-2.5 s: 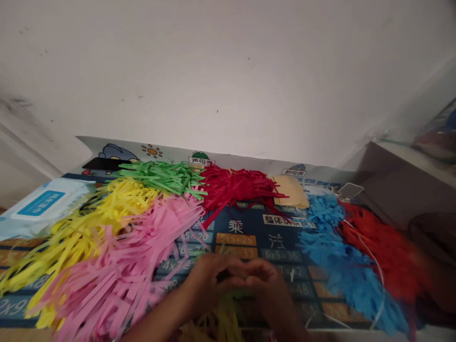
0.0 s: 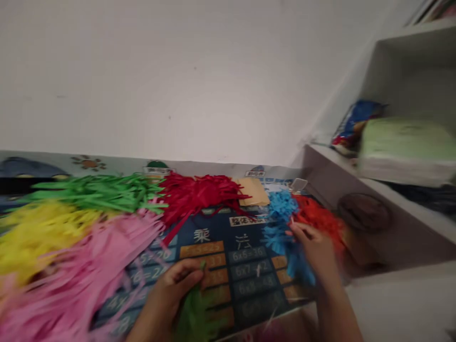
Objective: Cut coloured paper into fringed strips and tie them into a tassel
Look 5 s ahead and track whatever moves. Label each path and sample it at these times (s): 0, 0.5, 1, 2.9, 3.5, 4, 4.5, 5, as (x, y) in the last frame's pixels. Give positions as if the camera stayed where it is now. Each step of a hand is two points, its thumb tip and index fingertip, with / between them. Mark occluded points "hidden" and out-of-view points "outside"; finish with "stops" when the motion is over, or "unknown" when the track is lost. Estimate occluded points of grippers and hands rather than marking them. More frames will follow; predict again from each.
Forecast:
multicoloured paper tassel bunch: (194, 314) (192, 327) (188, 327) outside hidden hidden outside outside
white string: (294, 271) (254, 276) (265, 278) hidden hidden hidden outside outside
left hand: (206, 275)/(201, 273) (199, 274)/(194, 273) (198, 276)/(194, 276) outside outside outside outside outside
right hand: (294, 219)/(290, 220) (257, 244)/(253, 240) (208, 279)/(207, 295) outside outside unknown

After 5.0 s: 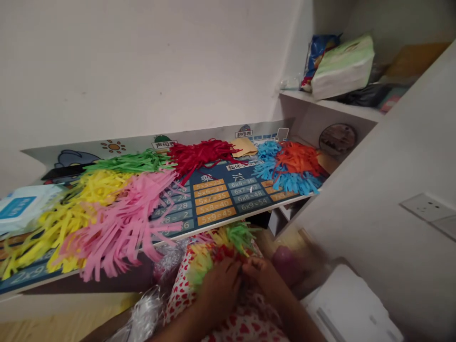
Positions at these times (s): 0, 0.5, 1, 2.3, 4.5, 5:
multicoloured paper tassel bunch: (219, 252) (228, 266) (225, 252) (209, 270) (221, 273) (212, 266)
white string: (251, 258) hidden hidden hidden (272, 253) hidden
left hand: (238, 278)/(241, 267) (258, 275)/(263, 266) (223, 251)/(223, 246) (193, 234)/(205, 227) (244, 252)/(242, 258) (182, 267)/(189, 270)
right hand: (240, 263)/(246, 273) (261, 286)/(273, 293) (239, 241)/(233, 239) (219, 245)/(213, 240) unknown

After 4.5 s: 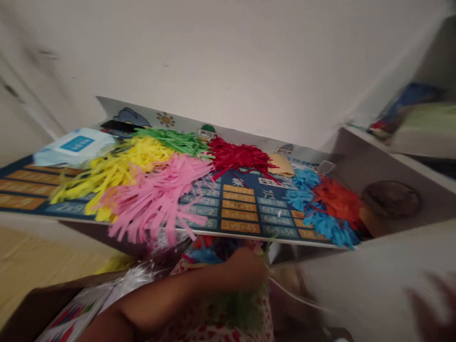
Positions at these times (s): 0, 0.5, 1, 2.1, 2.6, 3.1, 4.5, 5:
multicoloured paper tassel bunch: (228, 287) (224, 276) (237, 286) (260, 283) (267, 283) (239, 295) (240, 274) (217, 262)
white string: (292, 294) hidden hidden (223, 263) hidden hidden (233, 247) hidden
left hand: (258, 277)/(254, 282) (195, 262)/(198, 267) (186, 289)/(180, 306) (225, 246)/(228, 245) (280, 274)/(278, 269) (259, 271)/(251, 275) (224, 244)/(218, 248) (235, 302)/(243, 285)

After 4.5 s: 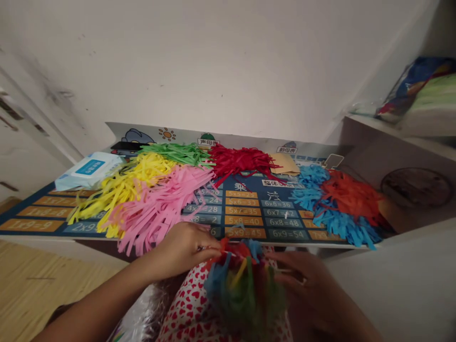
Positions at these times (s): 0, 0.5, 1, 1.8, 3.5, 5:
multicoloured paper tassel bunch: (244, 283) (222, 271) (241, 273) (243, 279) (236, 295) (248, 277)
white string: (235, 255) hidden hidden hidden outside (244, 241)
left hand: (223, 252)/(219, 256) (243, 314)/(251, 294) (247, 306)/(252, 304) (251, 297)/(247, 270) (249, 266)/(253, 270) (249, 260)/(235, 256)
right hand: (270, 266)/(266, 261) (253, 264)/(252, 277) (266, 266)/(267, 282) (262, 283)/(266, 297) (275, 286)/(269, 252) (251, 234)/(256, 247)

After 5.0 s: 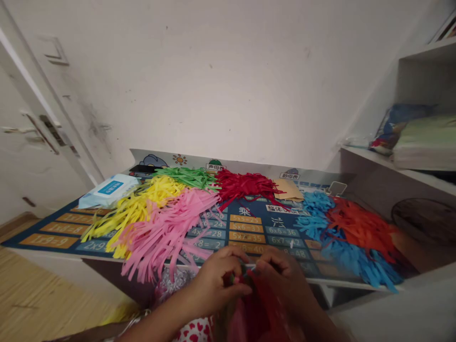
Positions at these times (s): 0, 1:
multicoloured paper tassel bunch: (253, 309) (237, 318)
left hand: (254, 289)/(240, 284) (262, 279)/(251, 239)
right hand: (256, 261)/(261, 276) (235, 293)/(231, 283)

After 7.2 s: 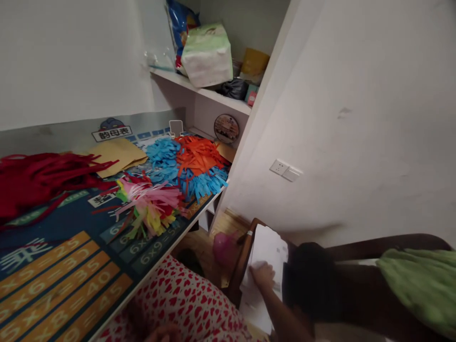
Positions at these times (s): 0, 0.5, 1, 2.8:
white windowed packaging box: hidden (275, 265) outside outside

